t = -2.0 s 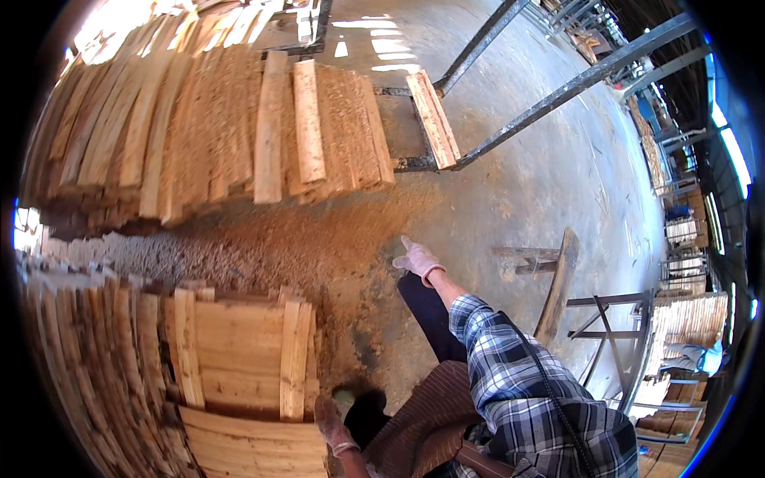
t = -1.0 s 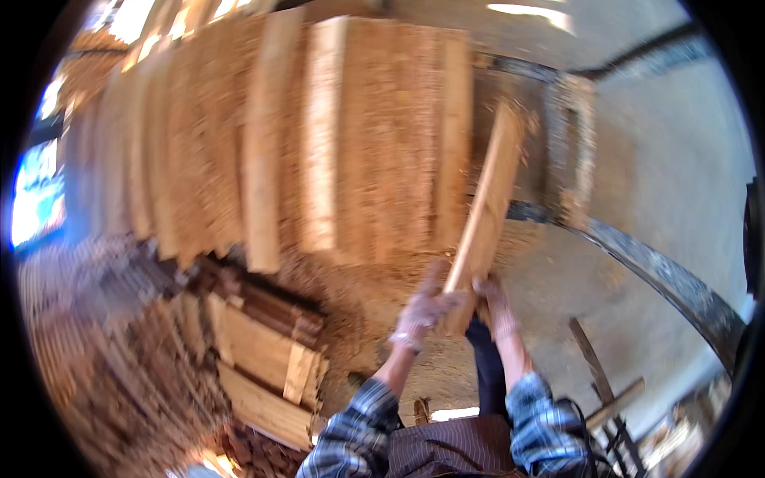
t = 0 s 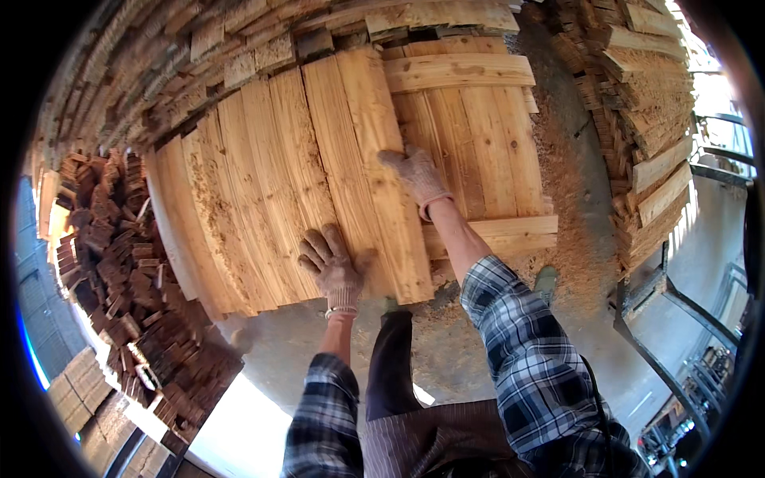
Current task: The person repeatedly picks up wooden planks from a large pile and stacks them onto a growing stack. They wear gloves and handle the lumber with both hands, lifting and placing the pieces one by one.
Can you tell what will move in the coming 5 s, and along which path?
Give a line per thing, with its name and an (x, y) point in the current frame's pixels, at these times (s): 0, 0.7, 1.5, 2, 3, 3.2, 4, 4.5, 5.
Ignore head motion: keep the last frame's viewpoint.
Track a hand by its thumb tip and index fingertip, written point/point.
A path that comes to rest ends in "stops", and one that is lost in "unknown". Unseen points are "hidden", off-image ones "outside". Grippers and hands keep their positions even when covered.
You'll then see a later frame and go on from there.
long tan plank: (661, 165) (661, 165) (653, 153) (650, 222) (447, 140) (440, 141) (413, 142) stops
flat wooden plank: hidden hidden hidden (632, 229) (339, 300) (337, 327) (238, 320) (240, 284) (252, 283)
left hand: (356, 248)/(315, 229) (361, 255)/(318, 229) (616, 158)/(595, 139) (587, 301)/(584, 283) (301, 286)/(307, 280) (302, 326)/(308, 317) (236, 318)/(244, 308) (273, 321)/(269, 314) (327, 316)/(312, 296)
right hand: (380, 157)/(392, 151) (425, 189)/(437, 155) (635, 204)/(642, 208) (644, 231)/(633, 229) (448, 206)/(470, 173) (447, 215)/(465, 180) (338, 347)/(308, 309) (290, 283)/(266, 266) (399, 235)/(408, 192)

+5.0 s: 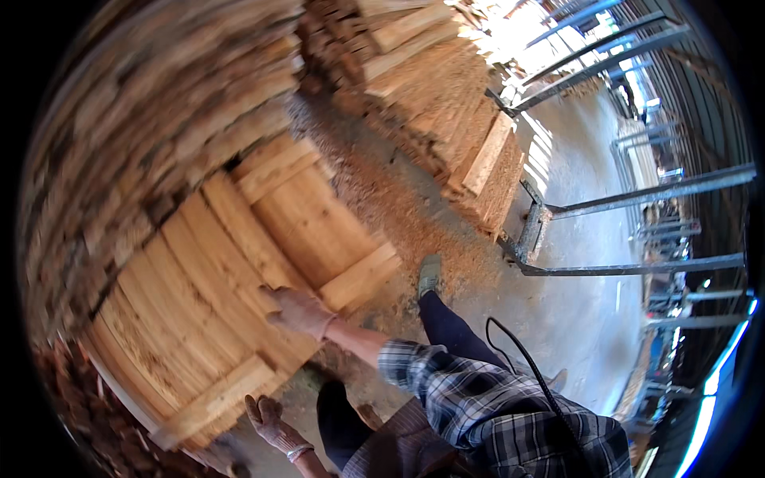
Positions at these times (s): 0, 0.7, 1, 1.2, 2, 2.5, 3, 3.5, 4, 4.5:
pale sawdust-flecked plank: hidden (389, 64) (398, 68) (459, 94) (415, 223) (181, 334) (129, 311) (139, 291) stops
narrow orange-brown plank: hidden (384, 58) (396, 62) (454, 87) (405, 231) (221, 394) (232, 445) (154, 391) (186, 350) hidden
left hand: (270, 398)/(254, 390) (341, 107)/(341, 92) (384, 104)/(371, 104) (459, 117)/(442, 118) (435, 289)/(402, 272) (293, 398)/(280, 396) (277, 449)/(273, 446) (208, 406)/(188, 412) (237, 334)/(220, 320) (443, 185)/(422, 184)
right hand: (281, 318)/(271, 286) (457, 205)/(455, 196) (473, 197)/(469, 188) (472, 128)/(467, 133) (403, 252)/(412, 240) (243, 348)/(207, 313) (143, 316)/(121, 304) (190, 326)/(169, 307) (406, 242)/(413, 223) (495, 233)/(489, 241)

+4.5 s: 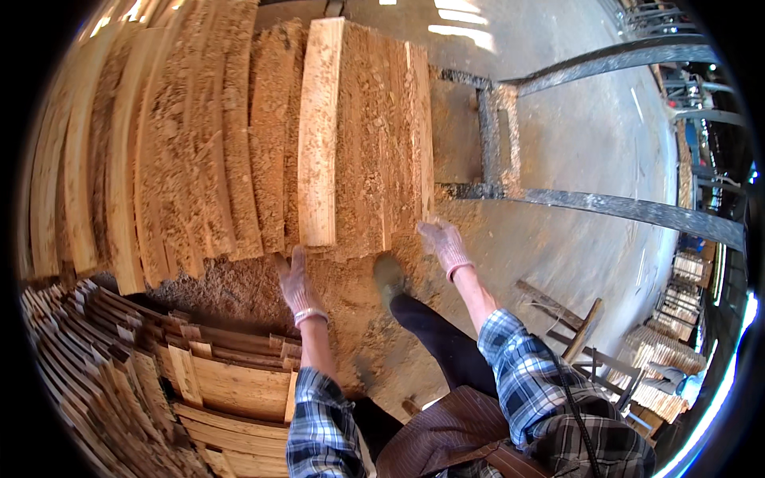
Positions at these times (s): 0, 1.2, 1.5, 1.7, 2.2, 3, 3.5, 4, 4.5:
thick bundle of sawdusty planks: (353, 137) (360, 148) (354, 184) (359, 197) (371, 270) (398, 401) (401, 420) outside outside
left hand: (294, 253)/(281, 251) (328, 243)/(329, 242) (336, 293)/(316, 293) (322, 281)/(302, 270) (355, 329)/(337, 316) (372, 409)/(374, 400) (386, 390)/(386, 371) (345, 471)/(294, 458) outside
right hand: (423, 222)/(425, 219) (404, 227)/(395, 227) (404, 269)/(394, 267) (414, 253)/(402, 253) (441, 289)/(417, 292) (445, 364)/(425, 367) (463, 363)/(445, 361) (401, 408)/(378, 397) outside/(272, 467)

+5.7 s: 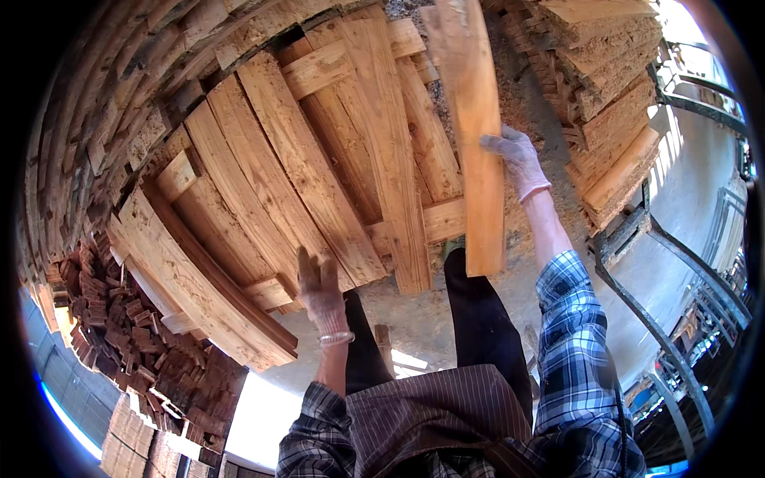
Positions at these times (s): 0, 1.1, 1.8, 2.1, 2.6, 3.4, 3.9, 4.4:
thick bundle of sawdusty planks: (197, 281) (197, 281) (197, 281) (197, 281) (158, 313) (200, 295) (204, 280) (194, 279)
smooth orange plank: (478, 137) (408, 144) (437, 130) (426, 124) stops
smooth pale plank: hidden hidden hidden hidden (191, 280) (276, 307) (369, 262) (308, 280)
rough knotty plank: hidden hidden hidden hidden hidden (220, 278) (220, 278) (211, 262)
left hand: (332, 262)/(309, 248) (390, 288)/(416, 264) (404, 268)/(416, 259) (375, 314)/(380, 312) (258, 334)/(233, 334) (347, 356)/(334, 336) (221, 299)/(209, 298) (212, 286)/(191, 292)
right hand: (482, 139)/(479, 129) (400, 164)/(417, 111) (451, 117)/(447, 123) (426, 130)/(425, 109) (234, 283)/(234, 245) (342, 304)/(306, 267) (393, 250)/(361, 236) (238, 289)/(215, 245)

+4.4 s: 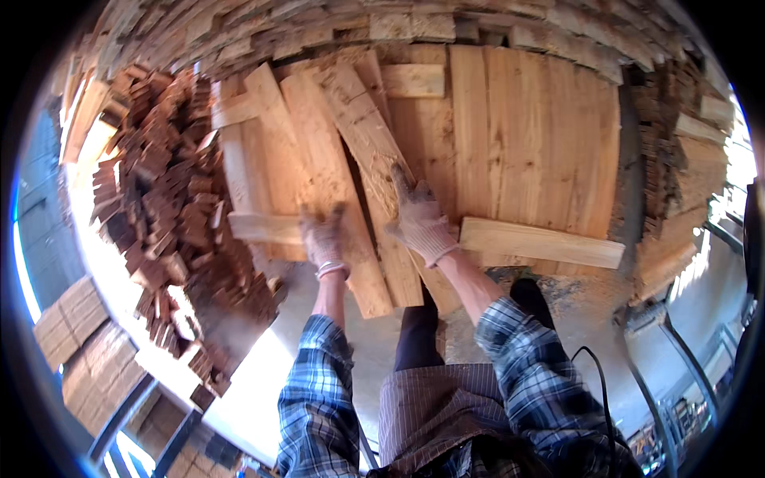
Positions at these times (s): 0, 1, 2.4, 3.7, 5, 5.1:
thick bundle of sawdusty planks: (353, 185) (338, 183) (532, 180) (516, 170) (540, 176) (540, 176)
rough knotty plank: (388, 179) (520, 113) (612, 127) stops
bundle of rough-edged planks: hidden hidden hidden (681, 278) (662, 279) (659, 277)
left hand: (347, 206)/(304, 202) (316, 199)/(293, 189) (472, 208)/(460, 200) (529, 213)/(492, 173) (634, 267)/(632, 247) (629, 268)/(632, 246)
right hand: (395, 222)/(405, 166) (533, 116)/(507, 99) (563, 202)/(553, 195) (605, 277)/(609, 270) (631, 297)/(625, 287) (632, 293)/(625, 287)

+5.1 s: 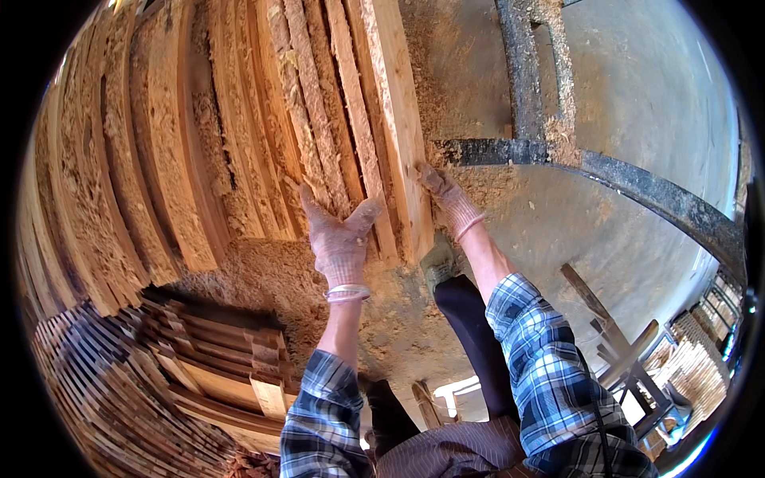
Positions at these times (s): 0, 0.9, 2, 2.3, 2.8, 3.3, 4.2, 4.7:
bundle of rough-edged planks: (353, 125) (352, 462) outside (262, 467) (272, 455) (264, 458) (272, 461) (272, 453)
left hand: (348, 211)/(306, 204) (389, 438)/(384, 418) outside/(282, 476) (290, 456)/(284, 457) (304, 447)/(299, 450) (287, 448)/(285, 445) (295, 457)/(292, 451) (298, 453)/(292, 456)
right hand: (415, 187)/(418, 170) (427, 410)/(432, 404) (287, 469)/(280, 454) (277, 442)/(272, 431) (284, 422)/(274, 408) (287, 446)/(266, 434) (288, 442)/(266, 432) (285, 427)/(267, 421)

